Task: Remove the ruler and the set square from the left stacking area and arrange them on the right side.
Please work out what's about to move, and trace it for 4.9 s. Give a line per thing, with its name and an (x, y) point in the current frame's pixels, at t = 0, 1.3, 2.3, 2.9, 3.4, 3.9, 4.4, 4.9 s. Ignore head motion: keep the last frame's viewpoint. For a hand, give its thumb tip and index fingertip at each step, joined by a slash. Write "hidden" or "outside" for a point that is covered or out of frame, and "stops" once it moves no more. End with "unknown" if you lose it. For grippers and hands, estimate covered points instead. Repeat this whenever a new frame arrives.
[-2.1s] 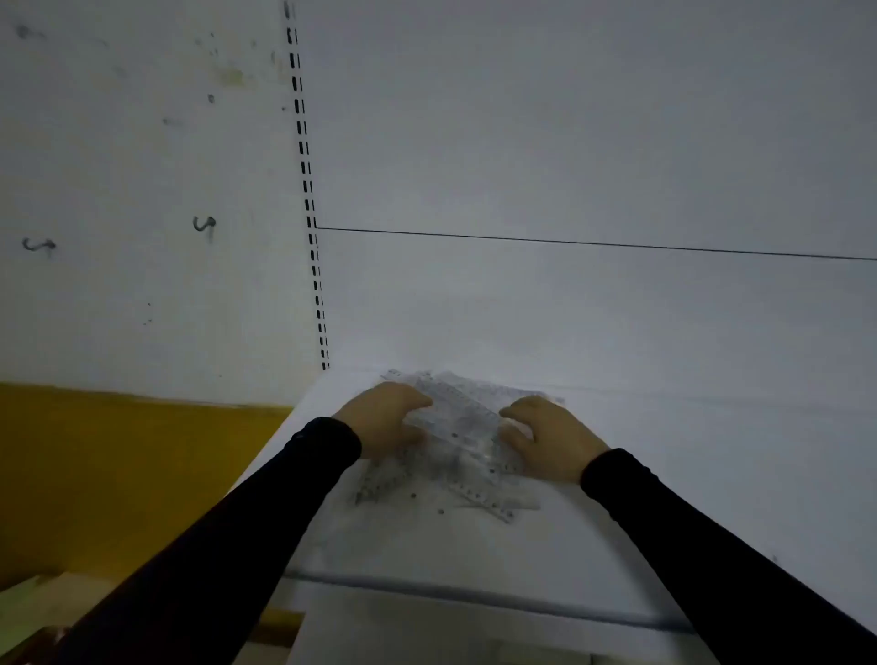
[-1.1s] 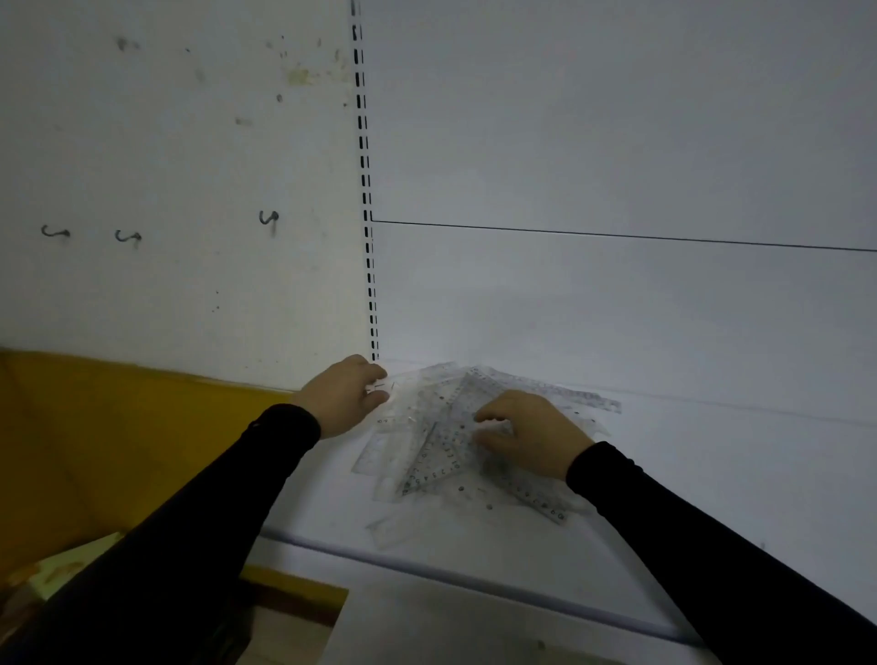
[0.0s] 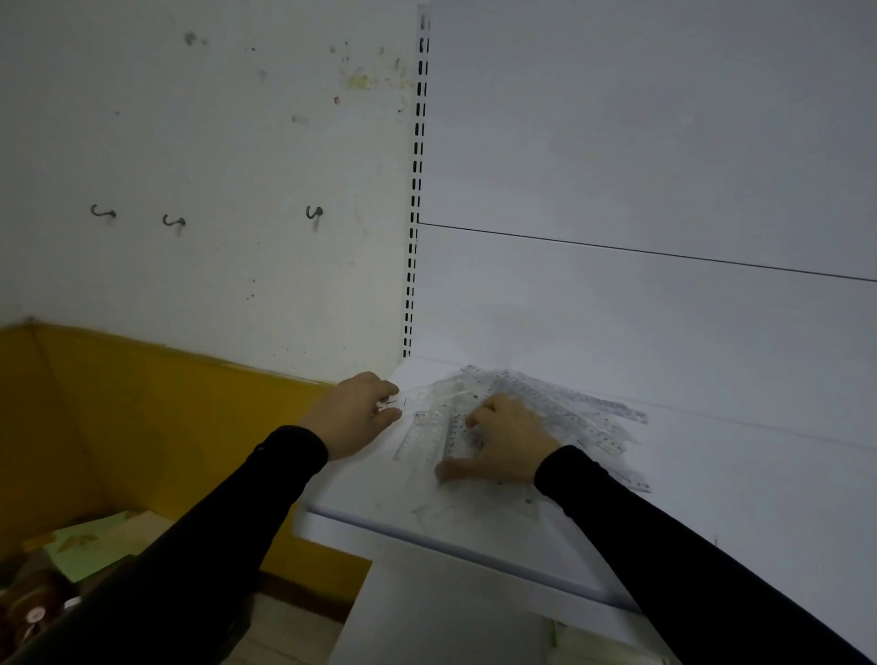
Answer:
clear ruler with faint markings: (422, 388) (497, 383) outside outside outside outside outside outside
clear isosceles set square with black markings: (463, 441) (602, 441) outside outside outside outside outside outside
left hand: (401, 401)/(399, 382) (472, 390)/(473, 368) outside outside outside outside outside outside
right hand: (435, 469)/(469, 431) (641, 429)/(614, 408) outside outside outside outside outside outside

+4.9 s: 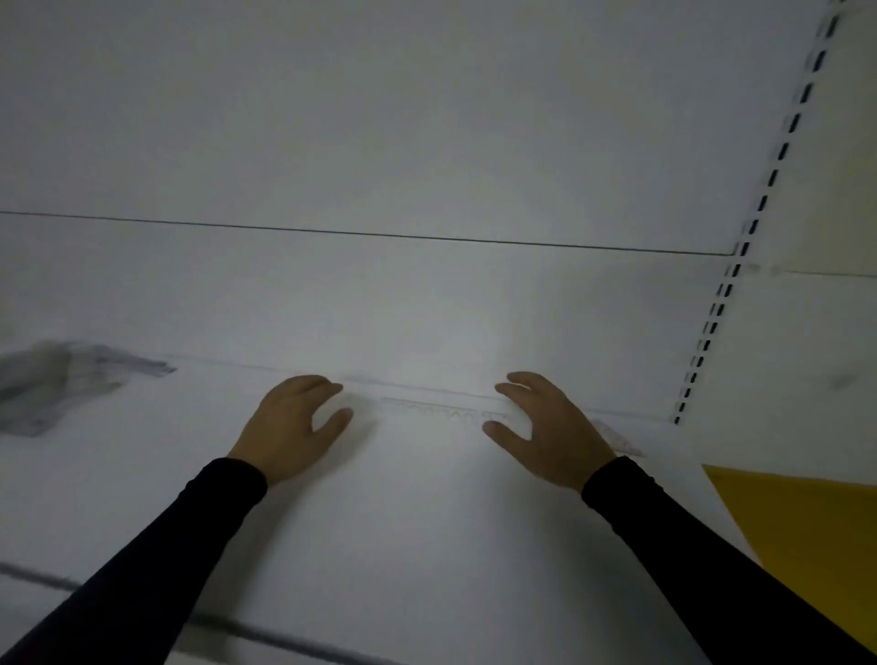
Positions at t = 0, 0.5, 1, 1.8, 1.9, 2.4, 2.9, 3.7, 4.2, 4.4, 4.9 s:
long clear set square: hidden hidden hidden hidden hidden hidden hidden outside outside outside (30, 358)
left hand: (349, 410)/(337, 393) outside outside outside outside outside outside outside outside outside outside
right hand: (486, 423)/(498, 390) (206, 444)/(228, 389) outside outside/(20, 350) outside/(25, 357) outside/(15, 368) outside/(28, 361) outside/(15, 346) outside/(11, 371) (7, 359)/(10, 364) (27, 352)/(48, 357)

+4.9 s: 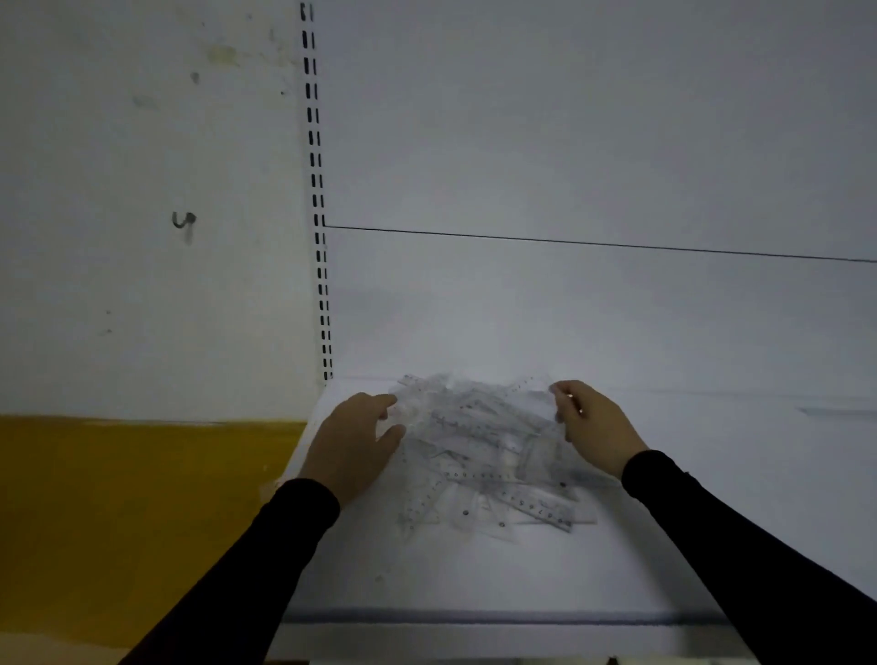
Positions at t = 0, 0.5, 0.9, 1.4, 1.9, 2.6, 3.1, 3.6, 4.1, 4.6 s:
clear ruler with faint markings: (418, 403) (606, 428) (863, 470) outside outside outside outside stops
long clear set square: (528, 399) (752, 457) outside outside outside outside outside outside outside outside
left hand: (403, 418)/(394, 388) (582, 437)/(574, 404) (846, 477)/(826, 442) outside outside/(855, 397) outside outside outside outside outside
right hand: (553, 392)/(546, 396) (766, 485)/(777, 445) outside outside outside outside outside outside outside outside

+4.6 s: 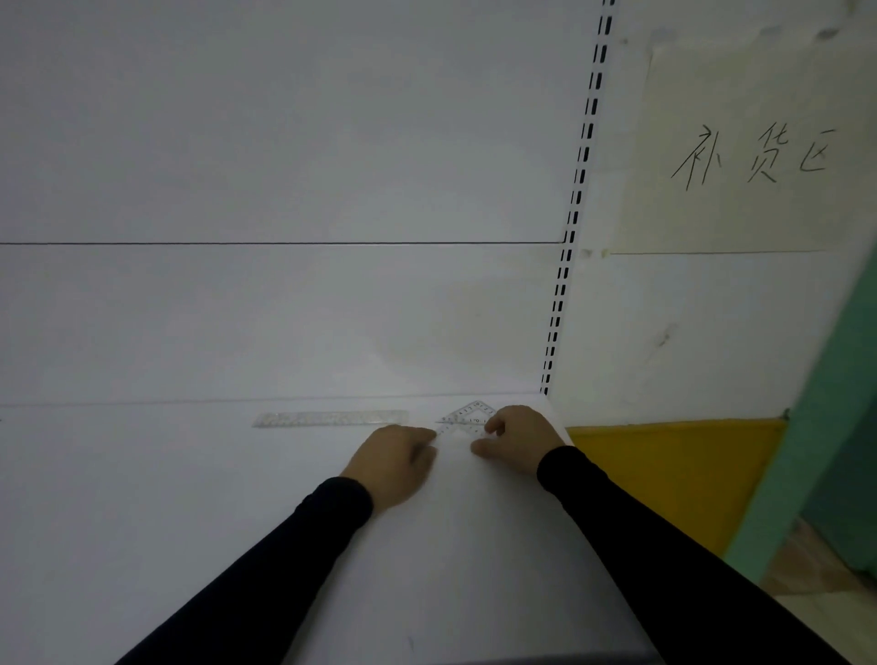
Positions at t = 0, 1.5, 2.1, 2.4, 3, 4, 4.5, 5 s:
long clear set square: (463, 431) (161, 433) (154, 423) stops
left hand: (431, 444)/(432, 442) outside outside outside outside outside outside outside
right hand: (472, 444)/(486, 428) (141, 445)/(172, 423) (128, 437)/(161, 408) outside/(24, 419) outside outside outside outside/(1, 399)

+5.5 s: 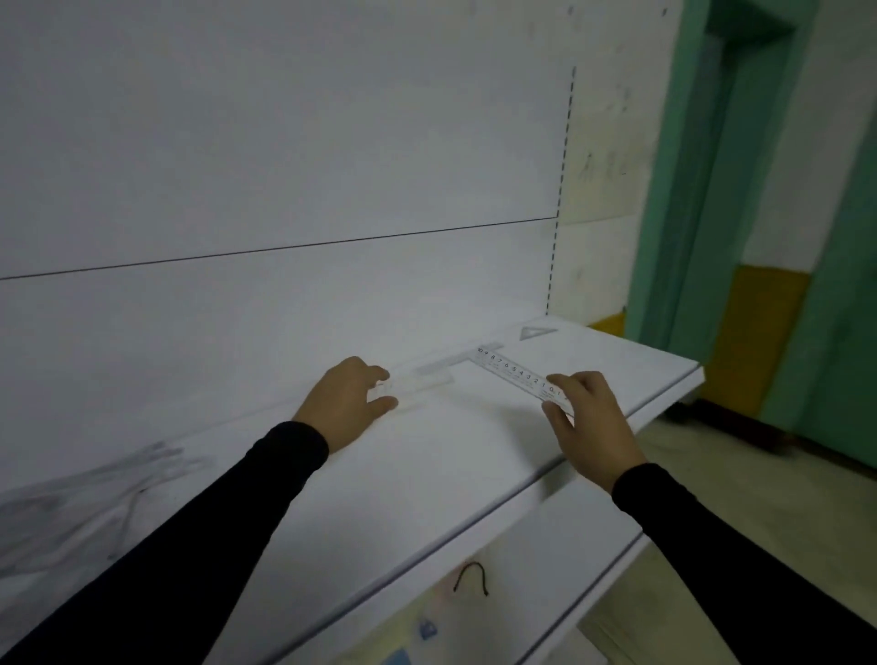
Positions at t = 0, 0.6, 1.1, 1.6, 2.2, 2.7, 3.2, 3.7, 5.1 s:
clear ruler with faint markings: (411, 387) (498, 360) (480, 347) (472, 349) hidden hidden hidden hidden hidden
clear ruler with black numbers: (522, 378) (584, 347) (550, 322) (503, 323) (457, 354) (452, 357) (464, 354) stops
left hand: (398, 393)/(389, 369) (487, 363)/(475, 349) (471, 353)/(460, 340) (457, 354)/(439, 342) (483, 389)/(418, 396) (481, 391)/(419, 397) (474, 391)/(417, 398) (327, 513)/(224, 517) outside
right hand: (549, 404)/(552, 380) (609, 361)/(602, 346) (570, 332)/(563, 320) (519, 327)/(507, 317) (465, 351)/(461, 356) (464, 358)/(457, 358) (461, 347)/(446, 339) (351, 436)/(318, 409) outside/(21, 538)

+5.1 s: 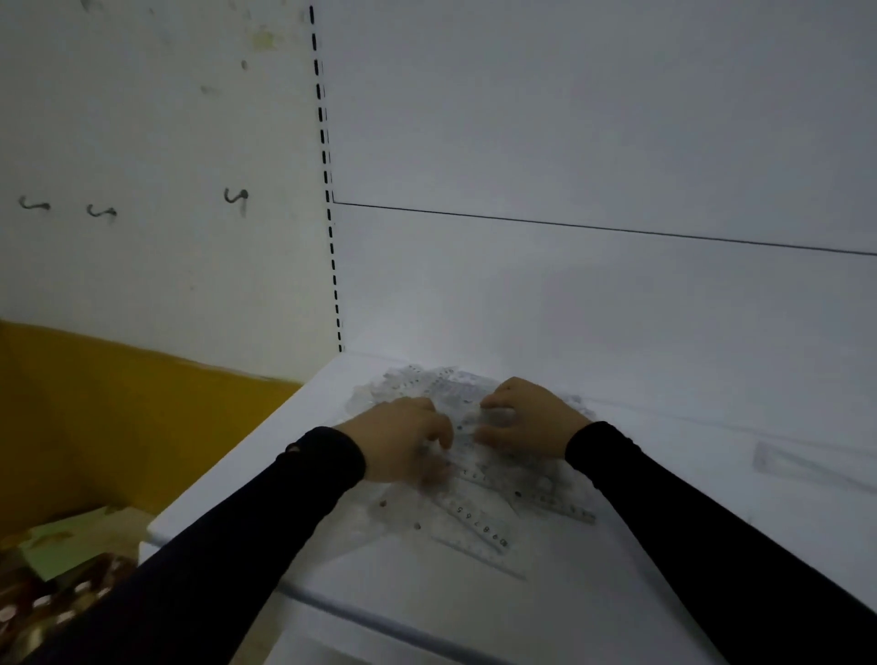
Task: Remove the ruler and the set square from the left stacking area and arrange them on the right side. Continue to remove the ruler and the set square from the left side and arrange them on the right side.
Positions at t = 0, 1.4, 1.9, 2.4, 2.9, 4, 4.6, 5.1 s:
clear ruler with black numbers: (459, 470) (485, 431) outside outside (808, 410) outside outside outside
clear set square with a dark dot: (482, 420) (659, 463) outside outside (803, 459) (825, 472) stops
left hand: (445, 461)/(450, 444) (452, 422)/(461, 394) (817, 509)/(804, 463) (742, 446)/(724, 415) (699, 408)/(687, 382) outside outside outside
right hand: (472, 429)/(490, 419) (658, 476)/(696, 425) outside outside (798, 471)/(799, 438) outside outside outside

